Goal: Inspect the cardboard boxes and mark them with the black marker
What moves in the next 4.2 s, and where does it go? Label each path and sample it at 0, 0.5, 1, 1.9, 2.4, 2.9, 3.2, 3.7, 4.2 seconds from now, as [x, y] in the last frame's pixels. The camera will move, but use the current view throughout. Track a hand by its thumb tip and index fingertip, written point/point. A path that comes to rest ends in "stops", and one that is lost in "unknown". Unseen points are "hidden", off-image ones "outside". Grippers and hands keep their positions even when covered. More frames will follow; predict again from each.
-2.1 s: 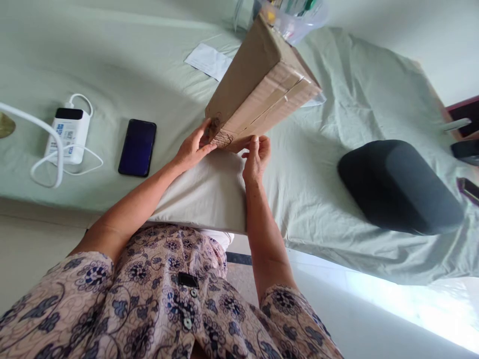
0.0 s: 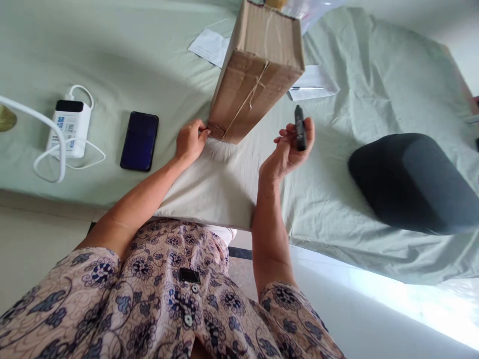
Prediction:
black marker: [300, 128] [223, 151] [227, 150] [304, 135] [273, 134] [267, 131] [265, 137] [264, 135] [269, 142]
dark smartphone: [140, 142] [140, 142] [140, 142] [140, 142] [140, 142] [140, 142] [140, 142] [147, 142] [170, 159]
left hand: [205, 131]/[204, 133] [199, 131]/[202, 136] [196, 134]/[202, 134] [219, 118]/[218, 135] unknown
right hand: [289, 135]/[301, 117] [217, 153]/[214, 148] [219, 150]/[218, 146] [290, 141]/[293, 128] [254, 141]/[264, 133] [254, 147]/[259, 137] [260, 144]/[267, 131] [265, 137]/[270, 126] [261, 130]/[253, 138]

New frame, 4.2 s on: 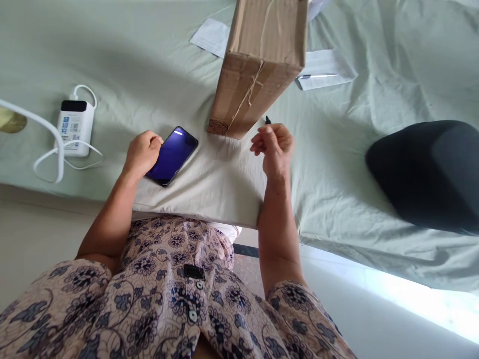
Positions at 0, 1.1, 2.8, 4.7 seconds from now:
brown cardboard box: [257, 62] [257, 62] [257, 62] [284, 69]
dark smartphone: [172, 156] [201, 156] [152, 130] [155, 126]
left hand: [157, 140]/[161, 144] [192, 147]/[186, 147] [148, 112]/[141, 113] [222, 135]/[215, 108]
right hand: [266, 123]/[258, 133] [219, 187]/[211, 178] [222, 169]/[216, 162] unknown

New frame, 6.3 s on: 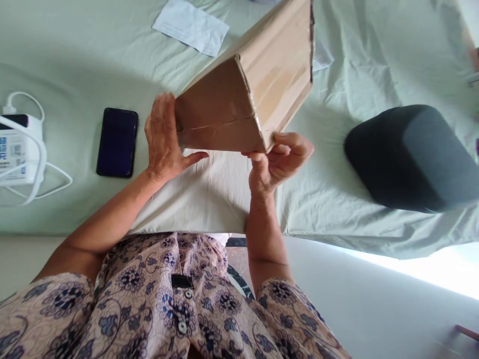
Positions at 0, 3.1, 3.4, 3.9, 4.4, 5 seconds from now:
brown cardboard box: [251, 90] [207, 77] [194, 71] [189, 68] [200, 68] [209, 83]
left hand: [208, 162]/[180, 102] [183, 132]/[152, 75] [175, 118]/[148, 73] [186, 125]/[149, 81] [189, 139]/[178, 91] [175, 124]/[194, 126]
right hand: [249, 158]/[270, 129] [254, 132]/[243, 129] [232, 141]/[250, 113] [200, 158]/[253, 110] [248, 140]/[253, 111] [260, 147]/[256, 115]

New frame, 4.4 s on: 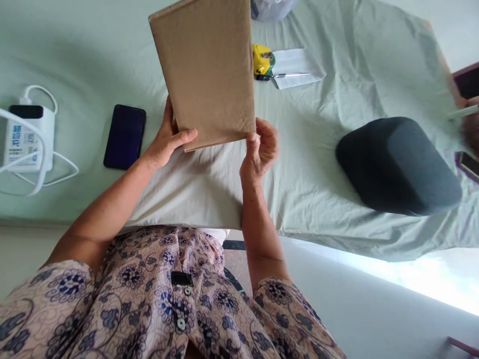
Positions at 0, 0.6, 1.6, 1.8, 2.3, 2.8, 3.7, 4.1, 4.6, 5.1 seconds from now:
brown cardboard box: [207, 72] [216, 84] [220, 97] [215, 96] [214, 94] [215, 100] [224, 100] [212, 103] [205, 99] [198, 79]
left hand: [195, 134]/[186, 92] [183, 120]/[198, 125] [188, 127]/[174, 85] [196, 137]/[170, 82] [213, 150]/[190, 93] [206, 157]/[181, 90] [205, 162]/[191, 111] [181, 123]/[171, 83] [176, 119]/[155, 64] [154, 102]/[133, 53]
right hand: [248, 140]/[254, 114] [260, 144]/[257, 115] [234, 148]/[227, 126] [228, 148]/[219, 128] [209, 150]/[200, 132] [233, 134]/[224, 116] [224, 136]/[277, 100] [265, 124]/[259, 118] [247, 128]/[245, 128] [238, 130]/[237, 126]

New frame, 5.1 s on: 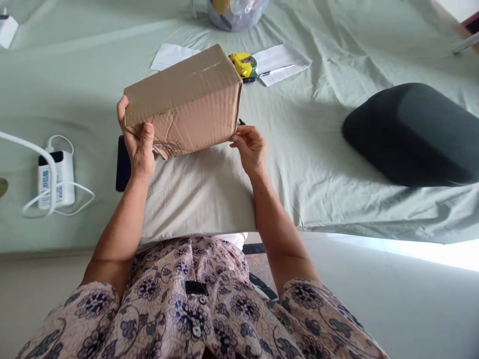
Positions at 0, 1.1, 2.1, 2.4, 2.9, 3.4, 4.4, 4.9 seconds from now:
brown cardboard box: [186, 104] [195, 104] [203, 123] [194, 119] [200, 115] [209, 112] [203, 110] [201, 104]
left hand: [151, 132]/[129, 97] [182, 143]/[153, 110] [184, 140]/[166, 119] [175, 134]/[158, 120] [159, 129]/[139, 105] [204, 153]/[177, 116] [180, 137]/[156, 111] [183, 144]/[158, 122]
right hand: [232, 137]/[231, 133] [221, 145]/[234, 139] [243, 138]/[241, 128] [236, 137]/[238, 124] [242, 133]/[241, 135] [211, 148]/[255, 114] [234, 137]/[238, 134] [228, 143]/[235, 134]

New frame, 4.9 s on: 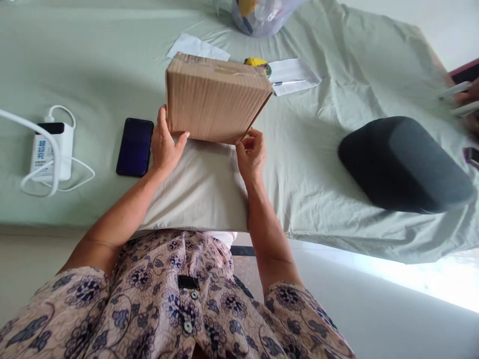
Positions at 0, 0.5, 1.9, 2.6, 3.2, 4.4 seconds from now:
left hand: [190, 135]/[169, 108] [205, 138]/[170, 108] [185, 127]/[171, 111] [187, 127]/[172, 117] [183, 134]/[171, 121] [172, 118]/[169, 108]
right hand: [235, 142]/[243, 134] [223, 144]/[250, 124] [257, 134]/[252, 126] [241, 138]/[246, 128] [235, 142]/[240, 136] [253, 136]/[257, 118]

